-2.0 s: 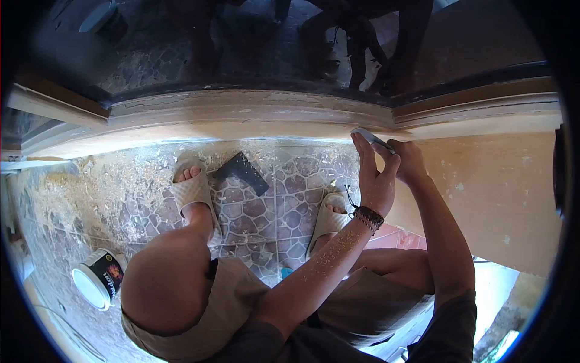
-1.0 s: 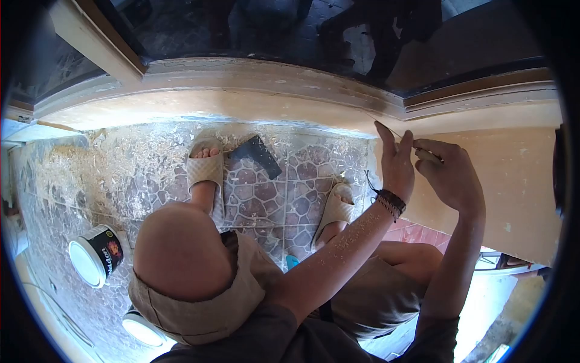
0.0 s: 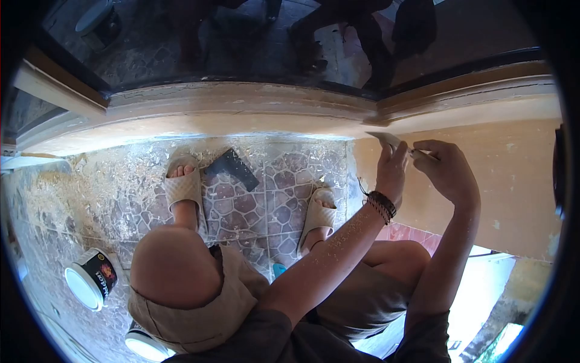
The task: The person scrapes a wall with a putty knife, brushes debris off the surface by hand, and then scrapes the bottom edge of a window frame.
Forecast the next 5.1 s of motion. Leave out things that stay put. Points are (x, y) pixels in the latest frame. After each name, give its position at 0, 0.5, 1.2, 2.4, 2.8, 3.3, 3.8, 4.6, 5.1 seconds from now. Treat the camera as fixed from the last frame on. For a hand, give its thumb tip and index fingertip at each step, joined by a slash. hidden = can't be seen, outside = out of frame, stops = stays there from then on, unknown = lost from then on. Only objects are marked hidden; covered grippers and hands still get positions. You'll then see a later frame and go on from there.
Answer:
metal putty knife: (399, 144) (411, 139) (413, 140) (426, 140) (414, 144) (409, 145) stops
left hand: (401, 146)/(397, 136) (417, 142)/(407, 128) (425, 146)/(416, 127) (434, 146)/(428, 135) (422, 148)/(416, 138) (416, 153)/(407, 136) (416, 154)/(407, 135) (411, 148)/(406, 138) (407, 159)/(398, 147)
right hand: (424, 158)/(421, 150) (430, 150)/(427, 145) (436, 154)/(431, 149) (447, 152)/(443, 146) (432, 157)/(431, 152) (427, 159)/(424, 153) (429, 163)/(426, 156) (428, 159)/(426, 151) (422, 157)/(420, 151)

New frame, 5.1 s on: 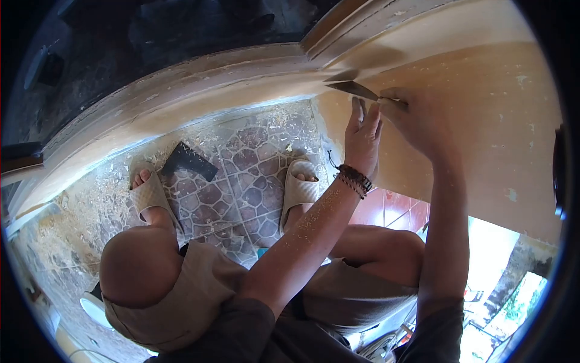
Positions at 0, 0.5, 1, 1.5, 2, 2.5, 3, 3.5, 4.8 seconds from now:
metal putty knife: (369, 94) (370, 86) (381, 83) (363, 91) (339, 109) (347, 99) (342, 90) (294, 107) (162, 142)
left hand: (374, 110)/(361, 96) (376, 113)/(359, 90) (369, 129)/(360, 115) (347, 132)/(348, 123) (332, 123)/(310, 105) (362, 112)/(327, 86) (372, 110)/(315, 84) (307, 106)/(261, 98) (178, 132)/(176, 108)
right hand: (392, 105)/(390, 96) (395, 94)/(396, 81) (406, 93)/(409, 82) (390, 112)/(390, 95) (373, 128)/(367, 110) (370, 119)/(372, 112) (372, 103)/(364, 94) (332, 134)/(321, 103) (168, 169)/(182, 162)

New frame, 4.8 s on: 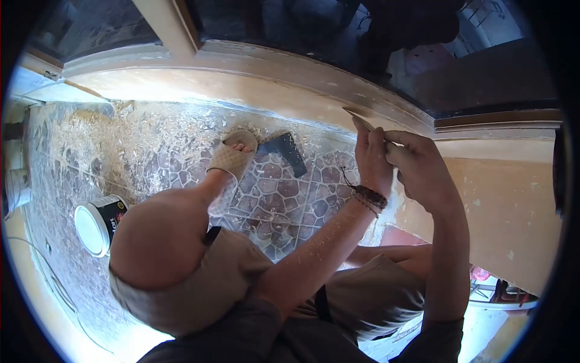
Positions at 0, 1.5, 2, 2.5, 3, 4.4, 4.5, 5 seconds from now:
metal putty knife: (371, 130) (349, 120) (360, 128) (370, 132) (386, 136) (351, 121) stops
left hand: (382, 131)/(377, 115) (358, 120)/(346, 99) (369, 125)/(367, 110) (381, 132)/(370, 112) (396, 144)/(363, 116) (368, 132)/(348, 102) (369, 130)/(349, 104) (366, 131)/(361, 111)
right hand: (397, 149)/(387, 150) (378, 145)/(367, 139) (386, 151)/(378, 143) (398, 156)/(388, 146) (407, 158)/(405, 156) (375, 141)/(371, 135) stops

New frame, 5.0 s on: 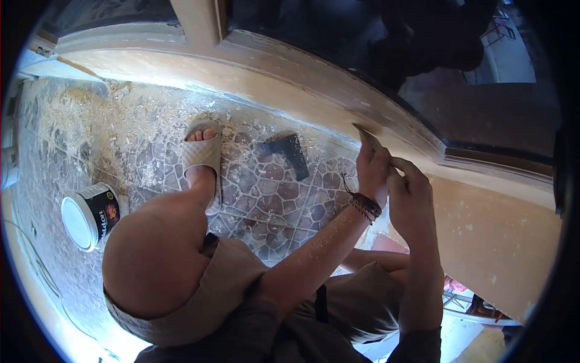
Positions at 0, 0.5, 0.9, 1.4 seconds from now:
left hand: (386, 154)/(384, 133) (392, 153)/(395, 139) (391, 152)/(377, 126) (390, 154)/(382, 126)

